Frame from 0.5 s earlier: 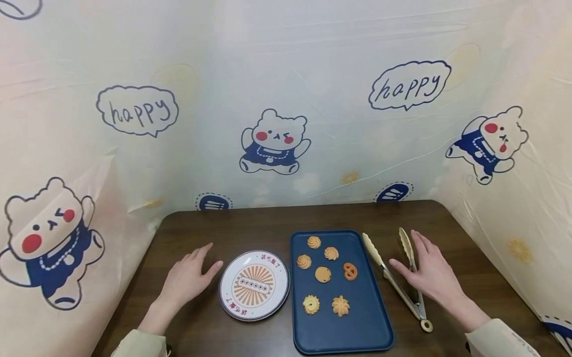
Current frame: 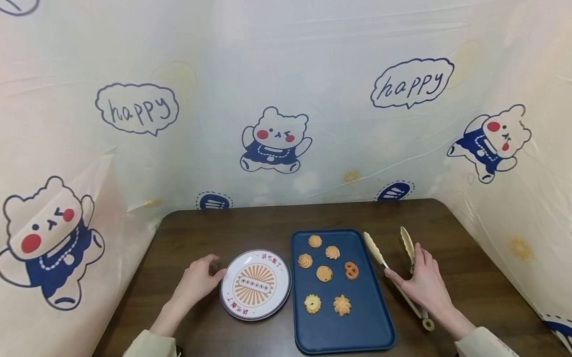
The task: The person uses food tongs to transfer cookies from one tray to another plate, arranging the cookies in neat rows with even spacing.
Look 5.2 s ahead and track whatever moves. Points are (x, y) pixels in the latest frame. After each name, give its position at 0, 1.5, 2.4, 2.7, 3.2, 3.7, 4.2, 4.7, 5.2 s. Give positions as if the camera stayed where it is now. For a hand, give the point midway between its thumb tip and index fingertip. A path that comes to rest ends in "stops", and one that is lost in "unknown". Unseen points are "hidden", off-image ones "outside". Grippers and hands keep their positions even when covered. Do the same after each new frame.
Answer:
metal tongs with cream tips: (403, 277) (399, 273) (402, 260) (402, 259) (394, 272) (394, 279) (393, 279) (393, 278) (384, 272)
pretzel-shaped cookie: (351, 270) (351, 270) (351, 270) (351, 270) (351, 270) (351, 270) (351, 269) (351, 267) (341, 262)
left hand: (213, 267) (217, 277) stops
right hand: (395, 258) (393, 264) (396, 250) (390, 253) (380, 271) (377, 280) (376, 280) (376, 278) (367, 273)

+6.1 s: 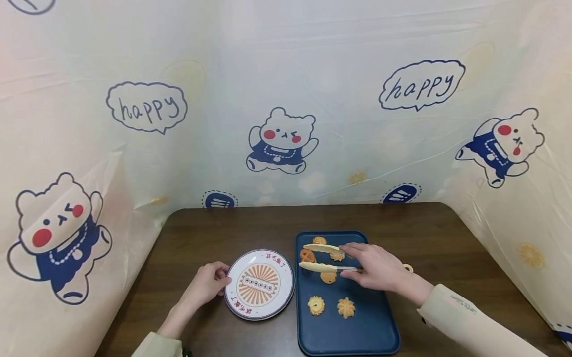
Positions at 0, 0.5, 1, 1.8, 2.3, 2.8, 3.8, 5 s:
metal tongs with cream tips: (347, 260) (325, 259) (302, 264) (287, 264) (286, 264) (285, 264) (313, 248) (368, 256)
pretzel-shaped cookie: (307, 257) (286, 258) (265, 264) (251, 265) stops
right hand: (332, 262) (310, 261) (286, 266) (270, 267) (269, 266) (268, 266) (298, 250) (354, 257)

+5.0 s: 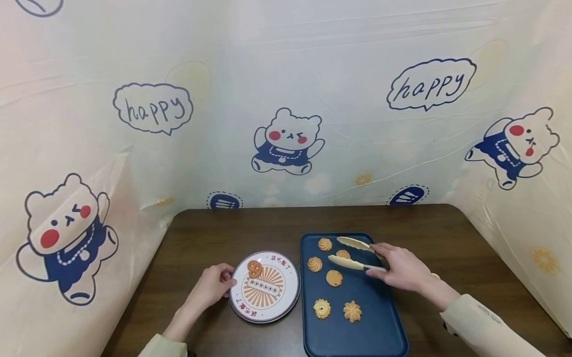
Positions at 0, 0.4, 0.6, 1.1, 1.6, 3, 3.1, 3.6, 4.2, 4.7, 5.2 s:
metal tongs with cream tips: (375, 259) (379, 264) (379, 265) (380, 265) (380, 265) (352, 256) (345, 257) (331, 259) (318, 263) (311, 263) (310, 264)
golden ridged butter cookie: (343, 255) (343, 255) (343, 255) (342, 256) (343, 255) (312, 251) (306, 252) (293, 258) (281, 262) (276, 264) (273, 264)
right hand: (361, 259) (365, 264) (366, 265) (367, 266) (366, 266) (336, 257) (330, 258) (315, 261) (301, 264) (294, 266) (293, 267)

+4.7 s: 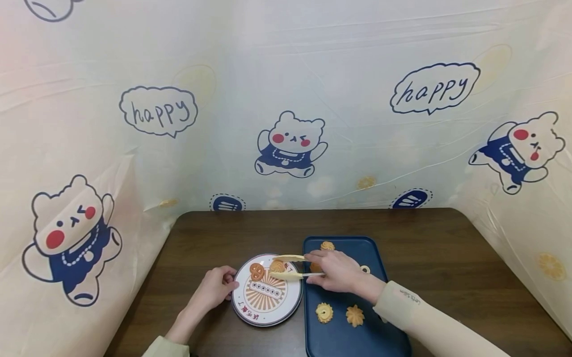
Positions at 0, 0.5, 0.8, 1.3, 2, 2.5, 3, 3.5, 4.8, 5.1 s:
metal tongs with cream tips: (314, 267) (312, 267) (312, 268) (312, 268) (331, 257) (352, 251) (362, 252) stops
right hand: (297, 269) (296, 270) (296, 271) (296, 270) (315, 258) (336, 250) (347, 251) (350, 255) stops

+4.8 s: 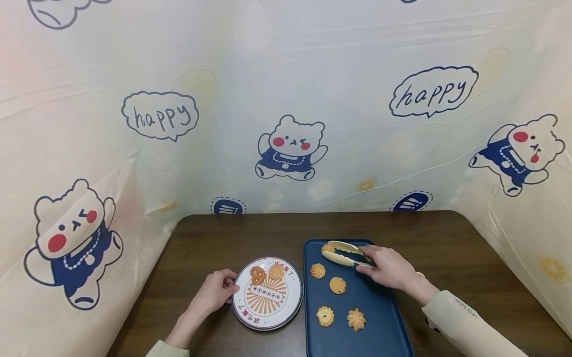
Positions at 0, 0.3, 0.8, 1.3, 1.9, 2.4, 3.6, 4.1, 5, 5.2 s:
metal tongs with cream tips: (365, 259) (365, 258) (364, 258) (354, 255) (322, 261) (302, 279) (289, 289) (288, 290) (291, 289) (297, 284)
golden swirl butter cookie: (328, 249) (328, 248) (327, 248) (314, 244) (282, 256) (260, 279) (248, 293) stops
right hand: (350, 259) (350, 258) (349, 258) (339, 253) (308, 262) (286, 280) (273, 293) (272, 293) (275, 292) (282, 287)

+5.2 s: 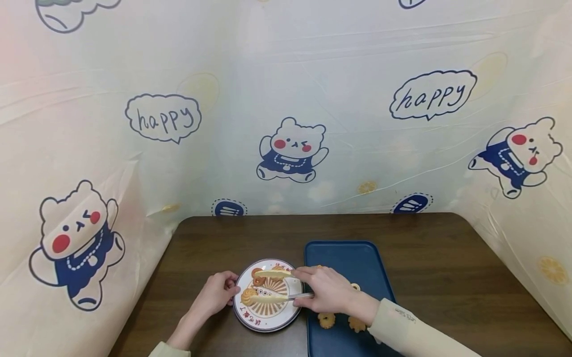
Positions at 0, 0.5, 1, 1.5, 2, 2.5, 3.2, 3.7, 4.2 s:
metal tongs with cream tips: (299, 286) (322, 274) (343, 272) (360, 280) (375, 293) (380, 296) (380, 296) (379, 294) (371, 290)
flat round cookie: (338, 287) (338, 287) (338, 287) (338, 287) (338, 287) (338, 287) (339, 285) (337, 282) (329, 280)
right hand: (283, 289) (307, 276) (328, 272) (345, 282) (360, 294) (364, 298) (365, 298) (363, 295) (355, 290)

